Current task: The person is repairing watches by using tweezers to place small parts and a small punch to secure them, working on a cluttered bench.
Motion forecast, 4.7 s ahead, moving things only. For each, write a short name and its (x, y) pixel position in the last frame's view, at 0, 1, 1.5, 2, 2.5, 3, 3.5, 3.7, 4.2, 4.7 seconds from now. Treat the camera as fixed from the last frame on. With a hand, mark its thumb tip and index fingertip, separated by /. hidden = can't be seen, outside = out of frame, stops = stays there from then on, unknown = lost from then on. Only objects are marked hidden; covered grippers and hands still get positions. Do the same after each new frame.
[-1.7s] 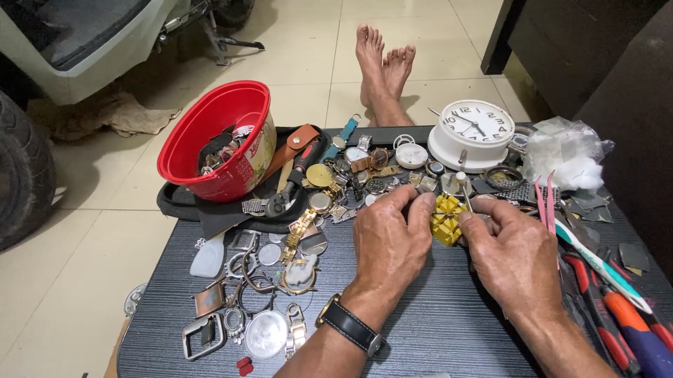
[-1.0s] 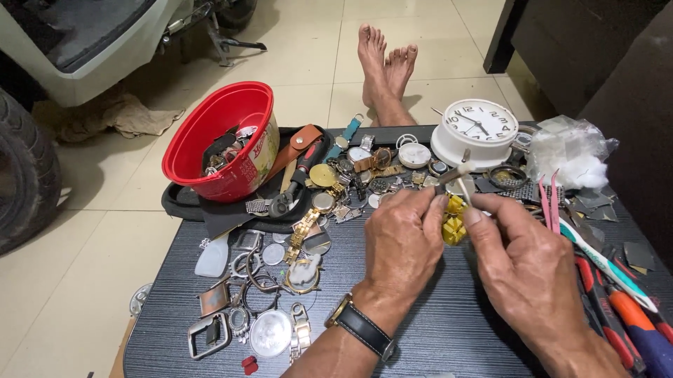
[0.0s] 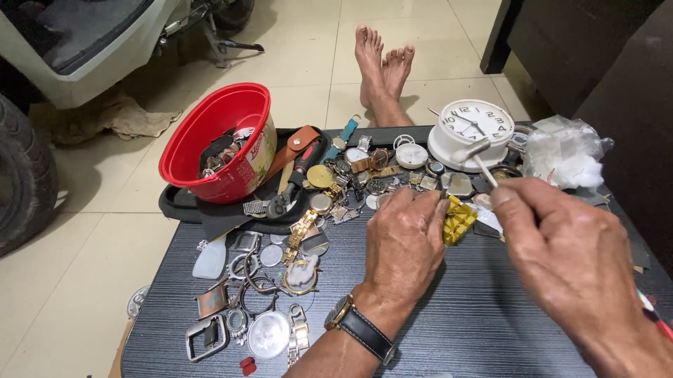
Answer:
small watchmaker's hammer: (486, 171) (494, 180) (472, 196) (466, 195) (467, 193) (469, 195) (459, 210) (474, 201) (477, 197) (479, 197)
yellow watch band holder block: (459, 219) (457, 218) (445, 215) (442, 218) (438, 220) (446, 216) (440, 216) (449, 206) (458, 205) (460, 203)
left hand: (440, 205)/(440, 209) (437, 209)/(437, 208) (418, 200)/(422, 204) (418, 194)/(421, 204) (398, 192)/(407, 197) (428, 208)/(421, 202) (406, 200)/(400, 185) (386, 191)/(390, 172) (398, 237)/(368, 208) (407, 187)/(380, 168)
right hand: (509, 197)/(502, 202) (508, 208)/(505, 205) (467, 220)/(479, 207) (454, 223)/(464, 228) (457, 218)/(455, 216) (454, 220)/(461, 207) (425, 239)/(467, 208) (441, 225)/(472, 208) (448, 223)/(482, 198) (451, 223)/(486, 198)

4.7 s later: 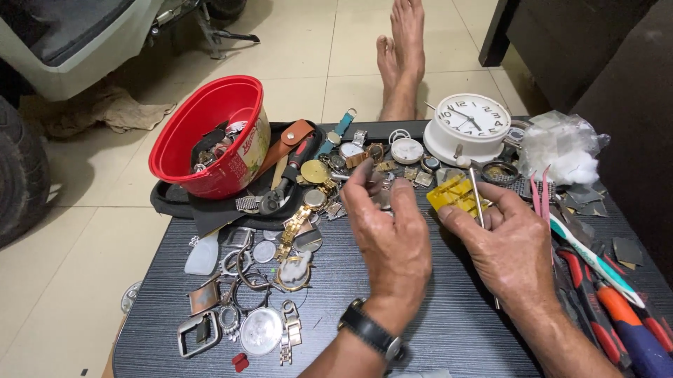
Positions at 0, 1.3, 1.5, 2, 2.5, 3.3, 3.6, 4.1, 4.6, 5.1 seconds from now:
small watchmaker's hammer: (475, 191) (470, 195) (471, 200) (534, 172) (497, 175) (491, 177) (493, 179) (497, 188) (506, 194) (520, 221)
yellow watch band holder block: (455, 197) (439, 194) (446, 203) (496, 168) stops
small steel pin punch: (341, 176) hidden hidden hidden (357, 190) (370, 181) (377, 184) (400, 189) (380, 178) (384, 180)
left hand: (401, 181)/(375, 162) (397, 207)/(359, 166) (371, 197)/(358, 174) (379, 203)/(372, 175) (369, 206)/(335, 166) (381, 203)/(382, 192) (381, 207)/(382, 191) (399, 209)/(400, 200) (383, 200)/(389, 193) (387, 204)/(389, 196)
right hand: (447, 217)/(482, 192) (457, 210)/(469, 190) (456, 222)/(475, 202) (508, 180)/(523, 174) (511, 189)/(522, 167) (509, 187)/(525, 174) (516, 187)/(519, 179) (534, 202)/(526, 187) (537, 207)/(530, 197) (476, 244)/(489, 244)

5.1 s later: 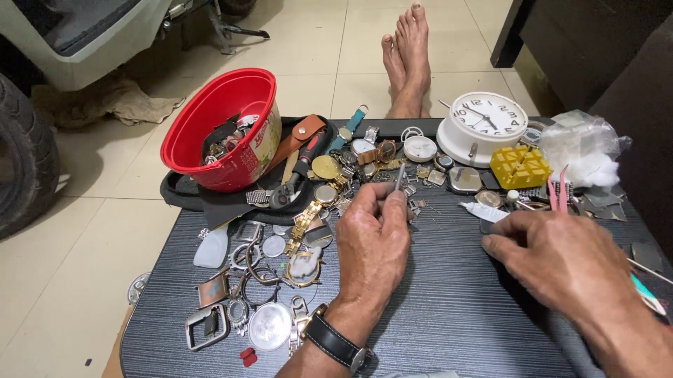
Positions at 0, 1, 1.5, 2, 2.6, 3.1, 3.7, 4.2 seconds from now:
small steel pin punch: (400, 176) (403, 180) (404, 180) (469, 238) (507, 223) (455, 219) hidden hidden
left hand: (402, 200)/(403, 192) (403, 201)/(405, 194) (403, 203)/(407, 198) (448, 245)/(451, 240) (447, 248)/(435, 244) (429, 244)/(432, 252) (423, 229)/(417, 236) (417, 235)/(418, 235)
right hand: (491, 245)/(503, 245) (439, 277)/(449, 250) (445, 271)/(442, 251) (462, 245)/(460, 239) (488, 224)/(495, 226) (460, 242)/(462, 228) (436, 246)/(444, 253) (438, 247)/(452, 259)

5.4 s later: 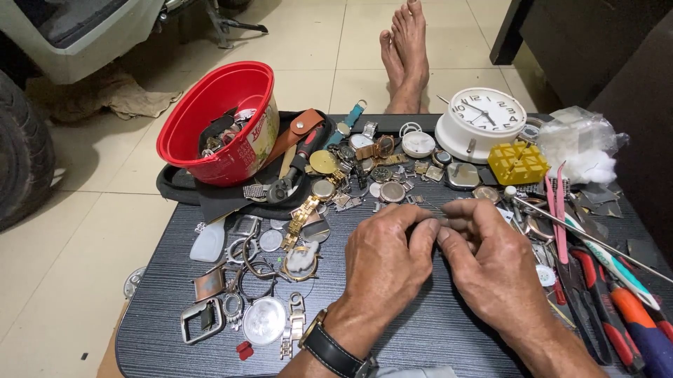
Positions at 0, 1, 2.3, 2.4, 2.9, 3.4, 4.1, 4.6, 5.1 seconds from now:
small watchmaker's hammer: (547, 215) (547, 215) (547, 215) (515, 211) (530, 239) stops
yellow watch band holder block: (518, 164) (550, 117) (538, 148) stops
silver metal link watch band: (536, 189) (536, 189) (536, 189) (536, 189) (536, 189) (526, 185) (457, 207) (407, 197) (409, 199)
left hand: (428, 225)/(431, 227) (411, 214)/(413, 213) (417, 220)/(419, 223) (419, 220)/(420, 224) (416, 222)/(419, 224) (417, 222)/(420, 224) (417, 229)/(432, 224) (399, 207)/(406, 208) (403, 207)/(405, 203)
right hand: (440, 236)/(444, 216) (541, 133)/(588, 110) (532, 202)/(547, 194) (535, 223)/(546, 223) (564, 196)/(585, 165) (547, 201)/(558, 177) (472, 209)/(478, 196) (420, 244)/(423, 221) (489, 256)/(488, 251)

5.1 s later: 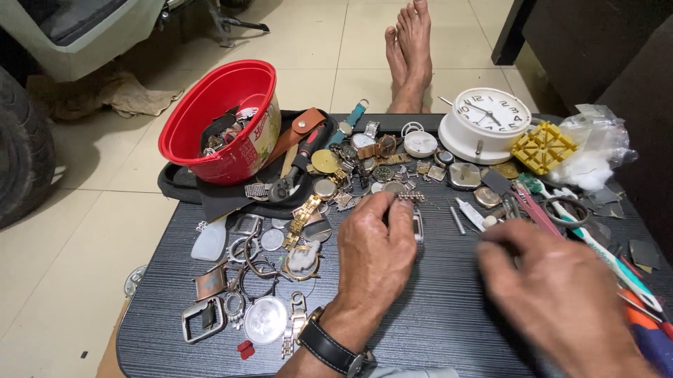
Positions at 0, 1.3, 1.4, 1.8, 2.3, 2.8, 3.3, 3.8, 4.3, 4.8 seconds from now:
small watchmaker's hammer: (492, 223) (513, 239) (508, 237) (523, 220) (525, 222) stops
silver metal link watch band: (412, 198) (420, 203) (419, 203) (419, 202) (421, 202) (429, 213) (430, 214) stops
left hand: (405, 207)/(407, 203) (413, 211)/(417, 214) (413, 210)/(415, 230) (412, 210)/(412, 230) (414, 210)/(414, 232) (419, 217)/(422, 224) (418, 212)/(419, 231) (423, 212)/(419, 236) (418, 216)/(421, 223) (417, 218)/(416, 237)
right hand: (491, 257)/(491, 251) (538, 258)/(556, 274) (532, 259)/(548, 265) (546, 245)/(554, 246) (545, 257)/(553, 261) (534, 253)/(544, 263) (532, 255)/(544, 260) (535, 240)/(547, 252) (475, 226)/(480, 231) (446, 217)/(442, 199)

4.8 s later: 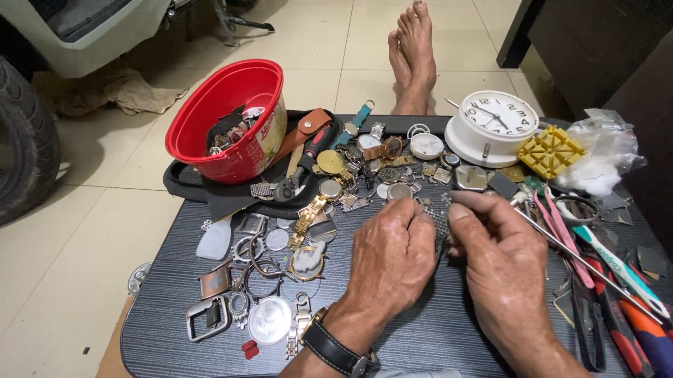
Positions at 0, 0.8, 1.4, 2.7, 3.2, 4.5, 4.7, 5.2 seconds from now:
left hand: (423, 218)/(421, 237) (428, 223)/(432, 232) (427, 218)/(432, 232) (414, 215)/(420, 229) (431, 210)/(440, 223) (432, 213)/(433, 222) (427, 212)/(429, 226) (420, 206)/(422, 220)
right hand: (451, 217)/(447, 200) (450, 231)/(445, 213) (443, 245)/(435, 213) (433, 238)/(425, 219) (433, 239)/(439, 197) (449, 218)/(440, 228) (447, 223)/(437, 227) (449, 235)/(444, 220)

